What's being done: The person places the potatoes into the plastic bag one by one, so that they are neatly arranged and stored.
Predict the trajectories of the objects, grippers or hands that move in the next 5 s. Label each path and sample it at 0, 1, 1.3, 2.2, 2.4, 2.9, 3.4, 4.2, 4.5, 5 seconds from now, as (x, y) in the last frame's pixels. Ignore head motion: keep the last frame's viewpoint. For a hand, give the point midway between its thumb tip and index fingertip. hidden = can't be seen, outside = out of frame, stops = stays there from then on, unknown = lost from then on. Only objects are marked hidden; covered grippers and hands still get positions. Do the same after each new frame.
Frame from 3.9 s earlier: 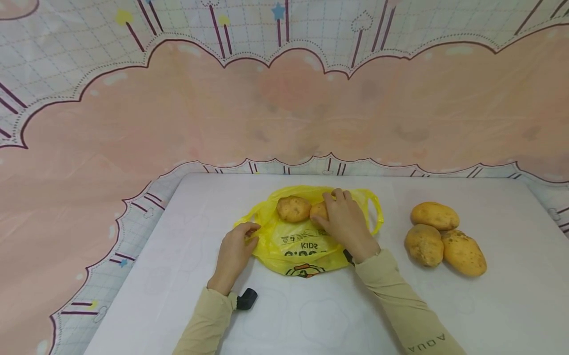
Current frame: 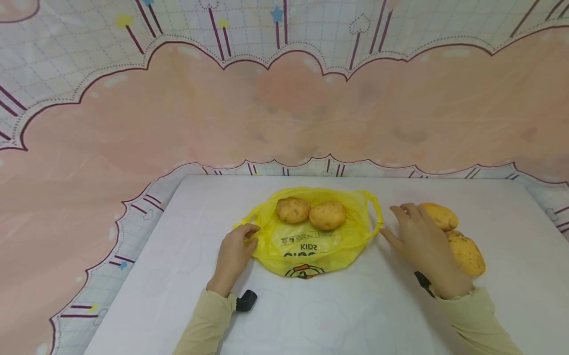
round brownish potato: (423, 246) (423, 246) (423, 246) (423, 244) (422, 243) (420, 233) (416, 225) (405, 216) (398, 215) (385, 215)
right hand: (381, 221) (395, 233) (397, 237) (402, 235) (402, 234) (401, 227) (396, 224) (388, 214) (381, 213) (368, 212)

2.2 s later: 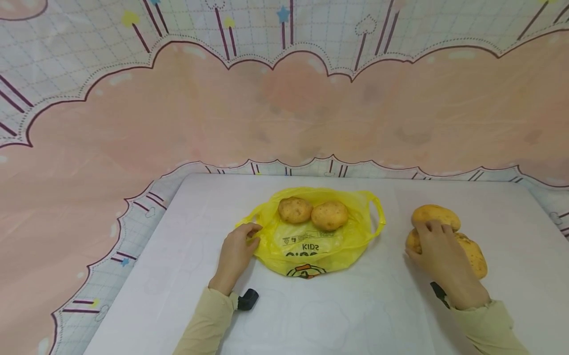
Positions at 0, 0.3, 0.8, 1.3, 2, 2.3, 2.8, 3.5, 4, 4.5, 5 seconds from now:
round brownish potato: (425, 246) (425, 245) (423, 235) (418, 227) (408, 218) (401, 217) (388, 217) (370, 218) (359, 220) (346, 224) (335, 226)
right hand: (404, 237) (404, 236) (403, 229) (399, 225) (391, 216) (384, 214) (371, 213) (355, 217) (343, 220) (331, 225) (318, 227)

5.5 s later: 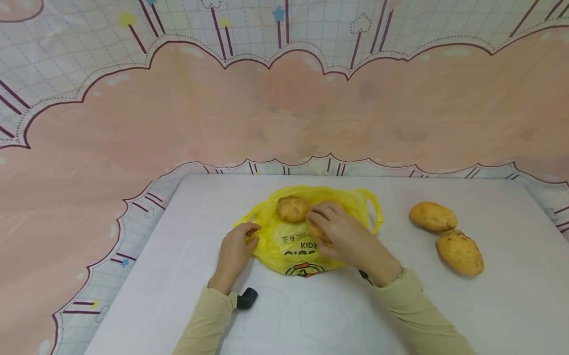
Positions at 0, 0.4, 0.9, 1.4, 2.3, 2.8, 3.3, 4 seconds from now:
round brownish potato: (323, 226) (316, 227) (305, 230) (298, 232) (290, 235) stops
right hand: (307, 227) (300, 230) (290, 234) (282, 238) (274, 240) stops

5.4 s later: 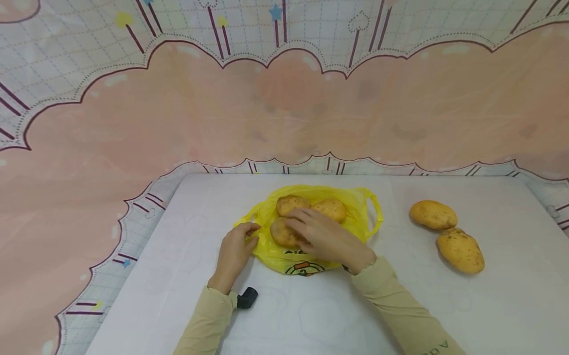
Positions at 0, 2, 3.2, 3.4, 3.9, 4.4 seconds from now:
right hand: (284, 232) (333, 221) (358, 219) (360, 218) (370, 215) (382, 211)

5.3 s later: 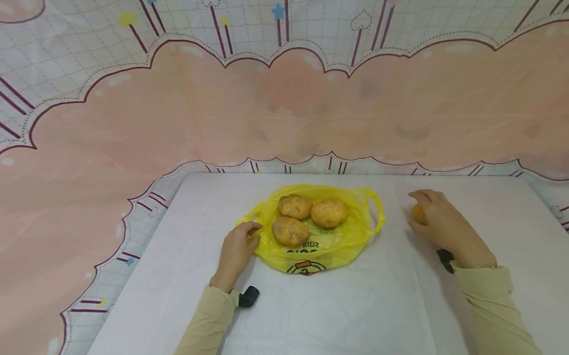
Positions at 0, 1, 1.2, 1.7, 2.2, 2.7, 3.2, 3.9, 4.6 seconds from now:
smooth oval yellow potato: (436, 214) (436, 214) (436, 214) (437, 213) (437, 212) (438, 210) (437, 208) (429, 198) (421, 192)
right hand: (403, 208) (415, 211) (418, 213) (419, 213) (420, 210) (422, 210) (420, 208) (413, 198) (408, 190)

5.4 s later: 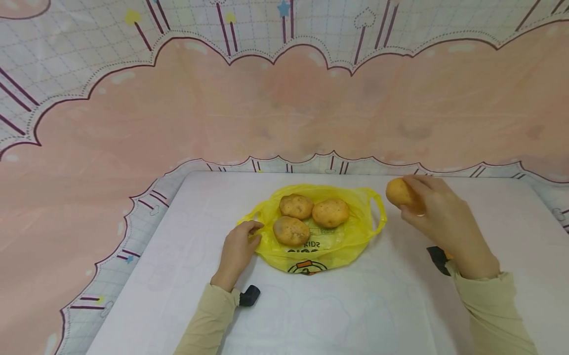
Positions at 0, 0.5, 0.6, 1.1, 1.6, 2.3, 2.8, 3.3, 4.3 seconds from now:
smooth oval yellow potato: (410, 195) (398, 200) (395, 201) (381, 204) (365, 209) (350, 217) (344, 224) (340, 226) (335, 234)
right hand: (398, 194) (386, 199) (383, 200) (368, 204) (352, 208) (337, 217) (331, 221) (327, 223) (319, 233)

